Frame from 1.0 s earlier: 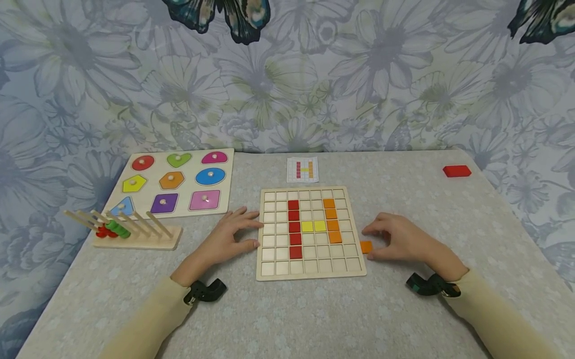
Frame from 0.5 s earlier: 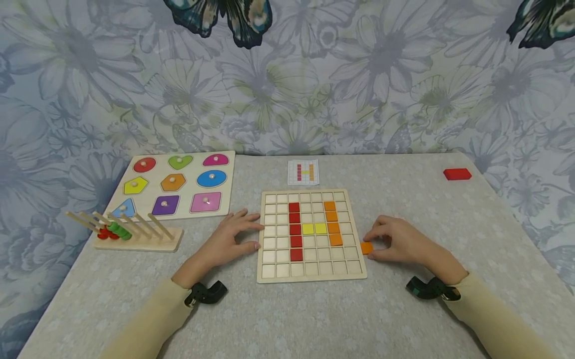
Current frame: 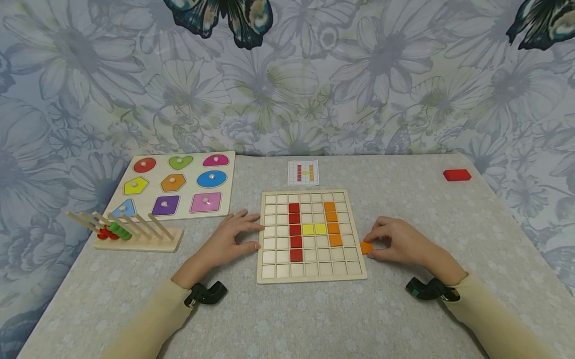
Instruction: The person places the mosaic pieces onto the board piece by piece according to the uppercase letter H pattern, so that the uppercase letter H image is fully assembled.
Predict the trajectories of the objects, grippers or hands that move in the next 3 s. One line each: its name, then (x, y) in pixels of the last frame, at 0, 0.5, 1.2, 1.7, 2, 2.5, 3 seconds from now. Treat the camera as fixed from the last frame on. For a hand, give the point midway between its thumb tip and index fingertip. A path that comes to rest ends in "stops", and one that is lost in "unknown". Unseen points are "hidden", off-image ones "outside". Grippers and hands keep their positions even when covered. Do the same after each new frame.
orange square mosaic tile: (367, 248) (367, 246) (365, 239) (353, 239) (346, 242) (341, 243) (338, 248)
right hand: (359, 249) (359, 248) (356, 241) (345, 241) (338, 243) (333, 246) (331, 249)

